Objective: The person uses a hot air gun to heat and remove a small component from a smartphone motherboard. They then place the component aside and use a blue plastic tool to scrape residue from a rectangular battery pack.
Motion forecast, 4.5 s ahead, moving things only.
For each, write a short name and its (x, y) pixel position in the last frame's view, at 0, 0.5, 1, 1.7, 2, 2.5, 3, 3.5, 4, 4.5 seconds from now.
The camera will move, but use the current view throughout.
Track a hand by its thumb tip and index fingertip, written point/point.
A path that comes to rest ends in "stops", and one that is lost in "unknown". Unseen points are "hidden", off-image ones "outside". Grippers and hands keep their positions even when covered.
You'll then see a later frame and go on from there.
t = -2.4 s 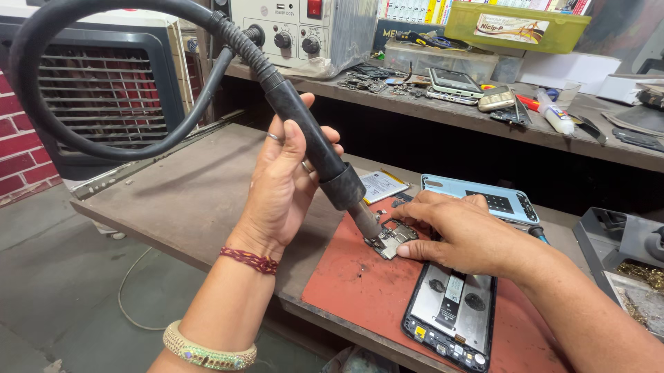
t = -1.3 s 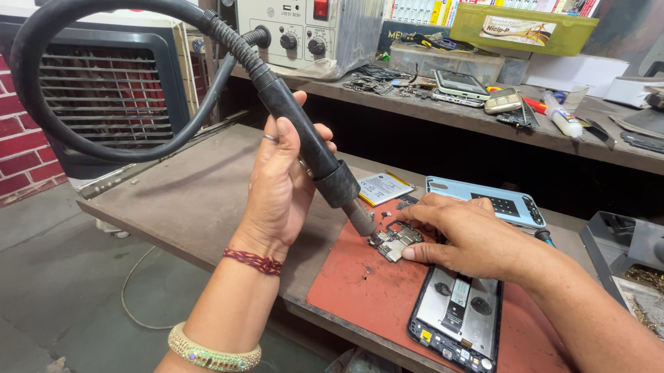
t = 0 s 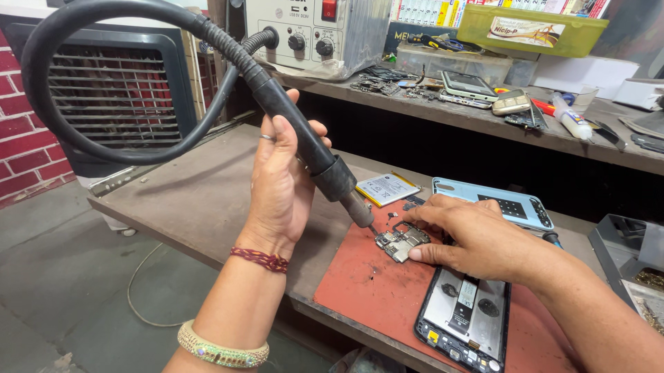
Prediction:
left hand: (278, 117)/(295, 93) (284, 117)/(300, 93) (285, 117)/(303, 94) (290, 118)/(305, 95) (294, 118)/(307, 96) (293, 119)/(308, 97) (293, 120)/(306, 96) stops

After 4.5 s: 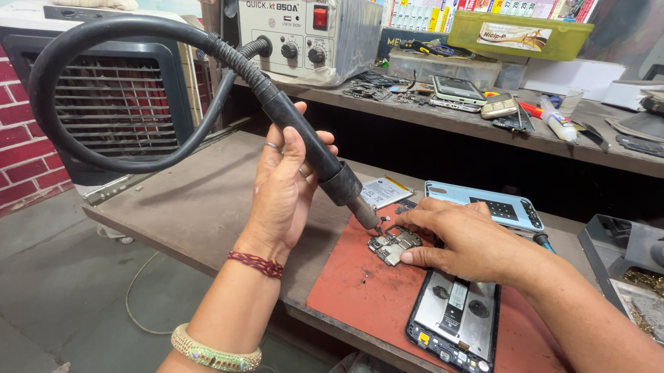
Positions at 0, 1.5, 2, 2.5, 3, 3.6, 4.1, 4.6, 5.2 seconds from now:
black hot air gun: (305, 141) (348, 130) (341, 124) (346, 123) (355, 112) (358, 113) (359, 117) (359, 120) (352, 120)
left hand: (291, 130)/(302, 107) (335, 108)/(350, 94) (328, 108)/(344, 91) (333, 119)/(348, 98) (343, 126)/(366, 122) (351, 132)/(367, 135) (351, 131)/(365, 139) (352, 131)/(368, 140) (349, 130)/(364, 130)
right hand: (399, 263)/(389, 223) (405, 264)/(393, 220) (408, 195)/(391, 175) (361, 190)/(369, 155) (362, 169)/(362, 152) (363, 171)/(363, 149) (360, 176)/(364, 153) (360, 180)/(367, 156) (364, 182)/(366, 158)

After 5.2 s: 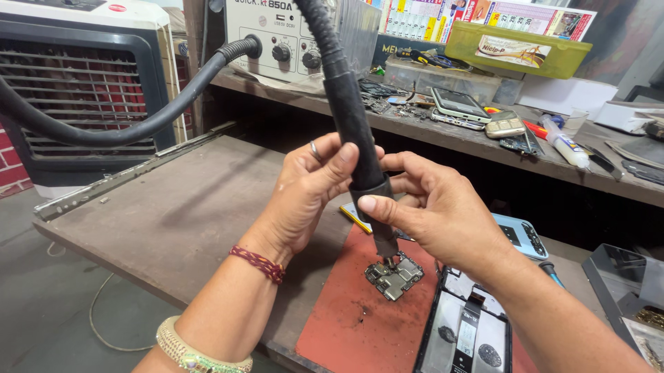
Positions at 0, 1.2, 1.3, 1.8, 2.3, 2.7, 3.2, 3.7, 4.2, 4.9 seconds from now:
black hot air gun: (356, 135) (349, 132) (350, 134) (355, 136) (357, 138) (352, 137) (354, 136) (359, 142) (364, 145) (367, 147)
left hand: (352, 146)/(368, 146) (347, 139)/(366, 132) (348, 142)/(367, 134) (355, 146)/(372, 137) (357, 149)/(373, 138) (356, 150)/(369, 136) (357, 150)/(369, 138) (362, 156)/(375, 140) (368, 158)/(380, 142) (370, 164)/(384, 147)
right hand: (367, 205)/(368, 176) (402, 283)/(396, 244) (402, 282)/(397, 243) (403, 282)/(396, 243) (402, 283)/(396, 243) (402, 283)/(396, 245) (404, 282)/(402, 247) (409, 291)/(402, 244) (440, 255)/(417, 241) (443, 246)/(420, 241)

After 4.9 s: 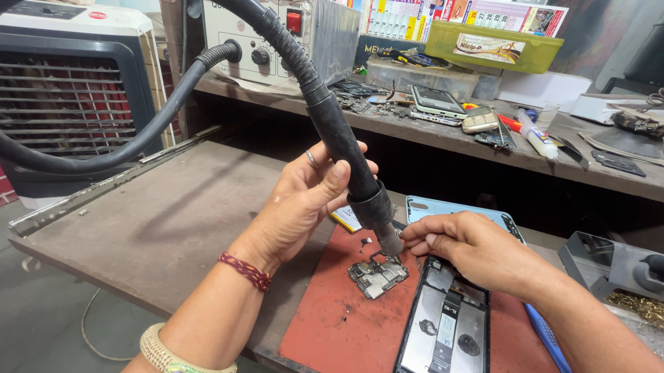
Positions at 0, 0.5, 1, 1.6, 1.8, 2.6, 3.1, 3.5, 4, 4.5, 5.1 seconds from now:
black hot air gun: (343, 148) (345, 152) (343, 151) (342, 149) (340, 150) (325, 139) (319, 136) (315, 137) (316, 138) (311, 135) (310, 133)
small narrow dark circuit board: (392, 229) (392, 229) (392, 229) (392, 229) (392, 229) (392, 229) (397, 232) (400, 244) (397, 244) (408, 249) (409, 247)
left hand: (346, 165)/(361, 147) (346, 166)/(364, 148) (345, 167)/(362, 147) (342, 165)/(360, 147) (342, 165)/(358, 147) (329, 151)/(340, 135) (319, 142)/(330, 127) (314, 139)/(325, 126) (319, 144)/(327, 128) (312, 139)/(322, 126) (310, 138)/(320, 124)
right hand: (424, 242)/(403, 237) (421, 242)/(400, 241) (423, 242)/(402, 241) (419, 244)/(401, 244) (416, 245)/(401, 246) (473, 255)/(469, 241) (410, 249)/(404, 230) (420, 253)/(418, 241) (413, 254)/(401, 233) (418, 252)/(419, 245) (423, 248)/(416, 237)

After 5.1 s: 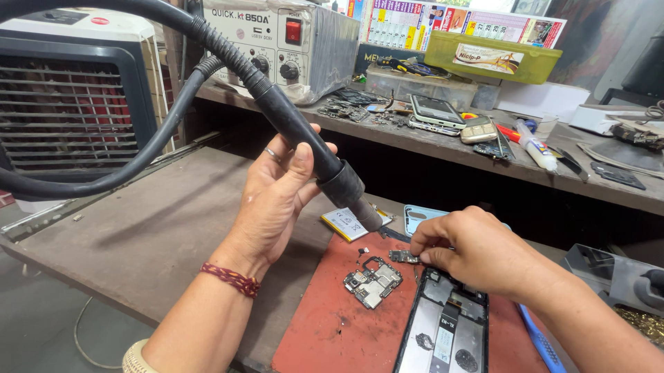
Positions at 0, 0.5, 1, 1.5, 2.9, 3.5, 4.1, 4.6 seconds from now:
black hot air gun: (305, 140) (306, 139) (309, 141) (315, 146) (314, 143) (318, 147) (322, 148) (324, 150)
small narrow dark circuit board: (404, 257) (396, 263) (389, 270) stops
left hand: (305, 145)/(316, 131) (306, 146)/(316, 132) (308, 147)/(320, 133) (313, 151)/(324, 135) (313, 149)/(323, 134) (318, 153)/(330, 133) (327, 160)/(335, 138) (329, 161)/(337, 140)
right hand: (419, 257)/(412, 246) (408, 257)/(391, 250) (399, 265)/(388, 258) (413, 263)/(398, 247) (403, 261)/(399, 253) (405, 266)/(388, 251) (402, 270)/(397, 253) (401, 271)/(397, 255)

